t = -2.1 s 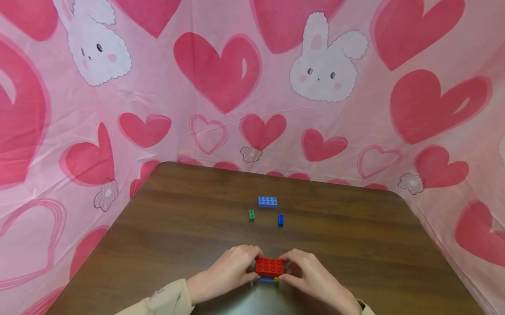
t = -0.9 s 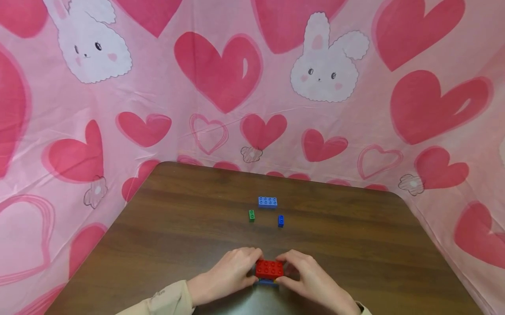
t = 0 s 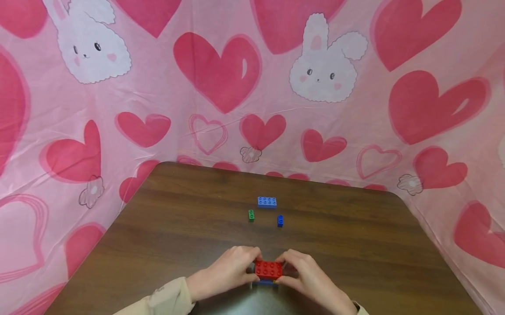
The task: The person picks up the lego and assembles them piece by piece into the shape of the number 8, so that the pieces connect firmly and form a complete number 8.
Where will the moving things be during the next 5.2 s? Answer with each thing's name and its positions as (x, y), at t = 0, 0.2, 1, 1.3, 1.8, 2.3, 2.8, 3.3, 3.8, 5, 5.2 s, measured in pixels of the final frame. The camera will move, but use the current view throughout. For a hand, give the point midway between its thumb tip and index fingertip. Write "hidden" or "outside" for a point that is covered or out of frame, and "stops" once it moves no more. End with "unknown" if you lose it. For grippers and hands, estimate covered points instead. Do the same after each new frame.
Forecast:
left hand: (260, 276) (260, 276) (260, 277) (260, 277) (255, 272) (251, 234) (251, 220) (250, 215) (251, 215) (251, 218) (251, 219)

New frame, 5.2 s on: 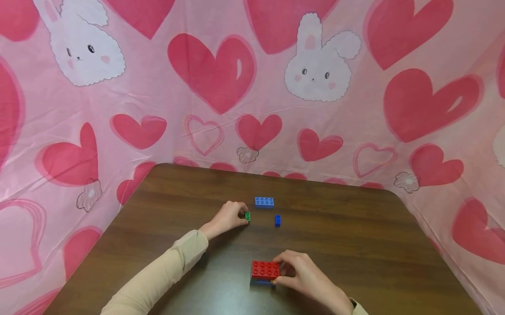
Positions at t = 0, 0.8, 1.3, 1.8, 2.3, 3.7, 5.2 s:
small green lego brick: (248, 216) (248, 227) (249, 236) (251, 247) (252, 252) (255, 265) (255, 265)
left hand: (248, 220) (249, 231) (249, 240) (251, 252) (252, 257) (256, 271) (257, 273)

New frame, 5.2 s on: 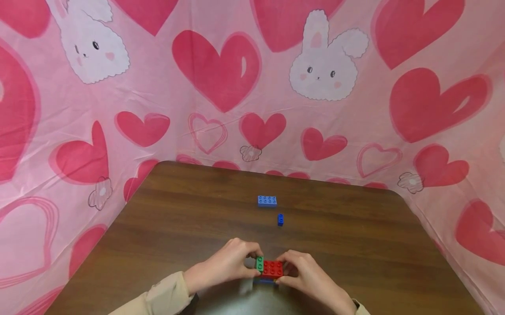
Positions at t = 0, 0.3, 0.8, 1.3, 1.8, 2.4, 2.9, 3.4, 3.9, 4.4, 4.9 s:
right hand: (274, 277) (274, 277) (275, 275) (275, 273) (282, 257) (284, 231) (284, 223) (283, 221) (281, 222) (281, 223) (282, 229)

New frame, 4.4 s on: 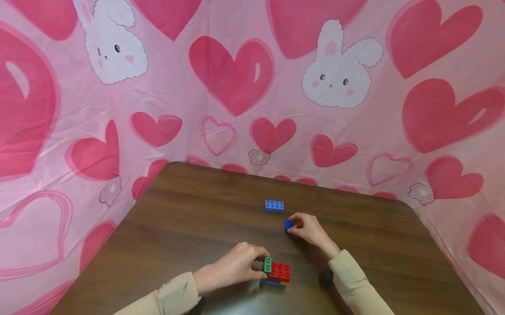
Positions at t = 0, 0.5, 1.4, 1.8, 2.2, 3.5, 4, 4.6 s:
small dark blue lego brick: (288, 226) (290, 231) (288, 244) (291, 248) (292, 253) (294, 259) (292, 263) (289, 266)
right hand: (289, 228) (289, 234) (288, 247) (290, 253) (291, 257) (292, 264) (290, 267) (289, 272)

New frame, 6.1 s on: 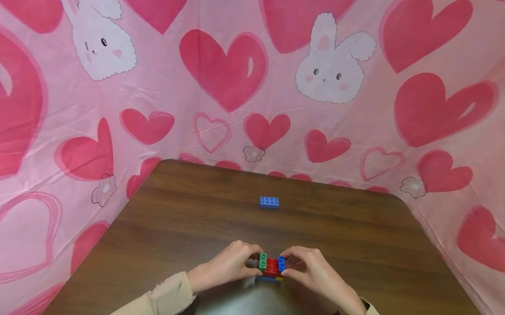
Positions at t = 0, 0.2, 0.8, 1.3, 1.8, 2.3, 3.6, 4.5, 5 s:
left hand: (263, 271) (263, 271) (263, 269) (263, 270) (263, 269) (263, 270) (260, 245) (259, 203) (262, 202)

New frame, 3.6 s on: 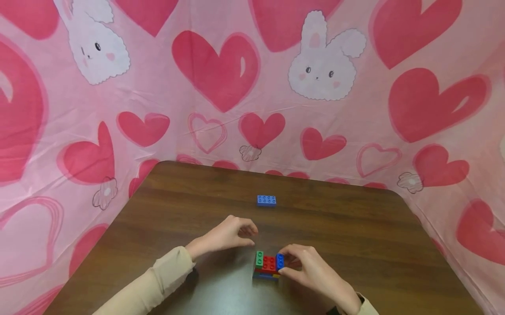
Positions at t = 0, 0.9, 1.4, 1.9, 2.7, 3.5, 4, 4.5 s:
large light blue lego brick: (267, 200) (267, 200) (267, 200) (266, 201) (266, 201) (261, 204) (262, 210) (267, 218)
left hand: (256, 243) (256, 202) (259, 200) (261, 201) (260, 202) (254, 204) (254, 210) (259, 218)

